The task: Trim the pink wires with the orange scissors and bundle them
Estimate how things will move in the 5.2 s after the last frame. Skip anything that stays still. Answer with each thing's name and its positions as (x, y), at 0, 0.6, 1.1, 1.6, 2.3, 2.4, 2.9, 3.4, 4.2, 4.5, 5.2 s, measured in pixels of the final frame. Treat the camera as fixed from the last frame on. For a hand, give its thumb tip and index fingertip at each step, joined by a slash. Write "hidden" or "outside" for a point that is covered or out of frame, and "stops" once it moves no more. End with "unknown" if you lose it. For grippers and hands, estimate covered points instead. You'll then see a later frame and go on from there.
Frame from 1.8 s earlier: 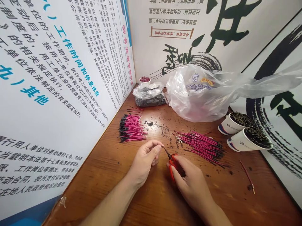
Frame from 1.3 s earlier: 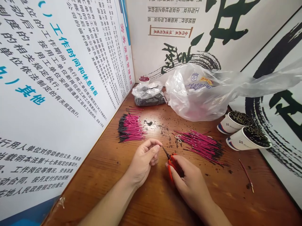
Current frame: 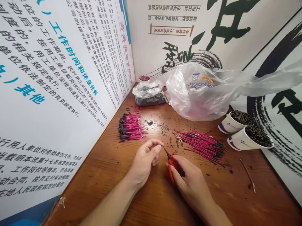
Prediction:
right hand: (171, 165)/(168, 162) (173, 164)/(170, 161) (171, 166)/(169, 164) (170, 167)/(169, 165) (170, 166)/(170, 167) (170, 167)/(169, 168) (169, 166)/(168, 167) (170, 167)/(170, 169) (170, 166)/(170, 169) (169, 166)/(170, 170) (170, 167)/(171, 171)

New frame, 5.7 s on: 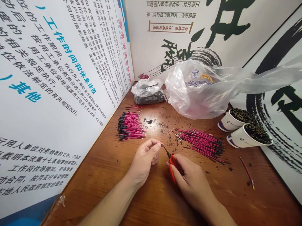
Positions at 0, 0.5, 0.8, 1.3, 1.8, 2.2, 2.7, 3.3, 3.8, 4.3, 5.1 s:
orange-handled scissors: (170, 159) (170, 160) (171, 160) (171, 160) (172, 159) (171, 160) (170, 160) (170, 160) (171, 160) (170, 161) (176, 156)

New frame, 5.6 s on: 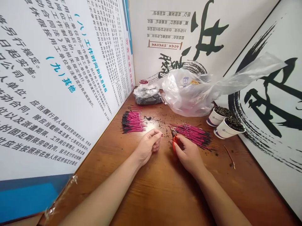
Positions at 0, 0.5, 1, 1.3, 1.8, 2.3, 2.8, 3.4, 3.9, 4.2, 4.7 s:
orange-handled scissors: (174, 139) (173, 138) (172, 139) (171, 139) (170, 140) (169, 135) stops
single pink wire: (161, 133) (160, 135) (161, 136) (159, 136) (158, 130) (159, 124) stops
left hand: (163, 134)/(160, 137) (166, 137)/(163, 136) (167, 138)/(165, 137) (166, 137)/(163, 136) (162, 133)/(161, 132) (163, 126)/(162, 127) (161, 125)/(161, 126) stops

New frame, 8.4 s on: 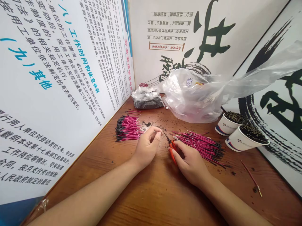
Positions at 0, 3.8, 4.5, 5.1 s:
orange-handled scissors: (171, 145) (181, 166) (171, 145) (173, 145)
left hand: (161, 133)/(162, 136) (159, 136)/(154, 143) (158, 133)/(153, 137) (161, 131)/(163, 133)

